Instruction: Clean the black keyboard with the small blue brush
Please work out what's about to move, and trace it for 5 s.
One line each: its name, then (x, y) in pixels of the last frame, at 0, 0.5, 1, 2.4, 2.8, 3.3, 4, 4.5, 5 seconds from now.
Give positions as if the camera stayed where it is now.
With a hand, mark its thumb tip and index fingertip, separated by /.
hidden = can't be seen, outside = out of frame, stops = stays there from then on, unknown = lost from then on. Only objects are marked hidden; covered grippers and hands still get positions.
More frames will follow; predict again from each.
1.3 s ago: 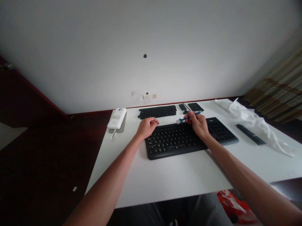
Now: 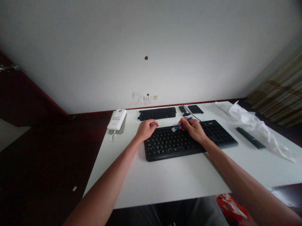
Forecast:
small blue brush: (182, 124) (182, 119) (181, 119) (177, 120) (171, 123) (178, 119) (177, 120) (174, 121) (178, 117)
right hand: (181, 119)/(178, 127) (180, 121)/(178, 120) (180, 119)/(177, 116) (173, 123)/(176, 129) (171, 127)/(170, 128) (172, 122)/(175, 128) (172, 124)/(175, 129) (172, 125)/(173, 129) (176, 121)/(176, 113)

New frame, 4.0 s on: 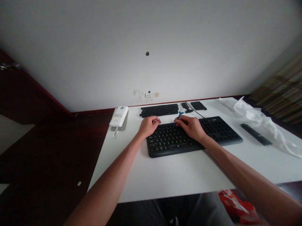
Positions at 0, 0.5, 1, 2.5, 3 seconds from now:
right hand: (175, 121)/(177, 126) (175, 122)/(176, 126) (179, 117)/(179, 109) (181, 116)/(178, 120) (181, 116)/(179, 120)

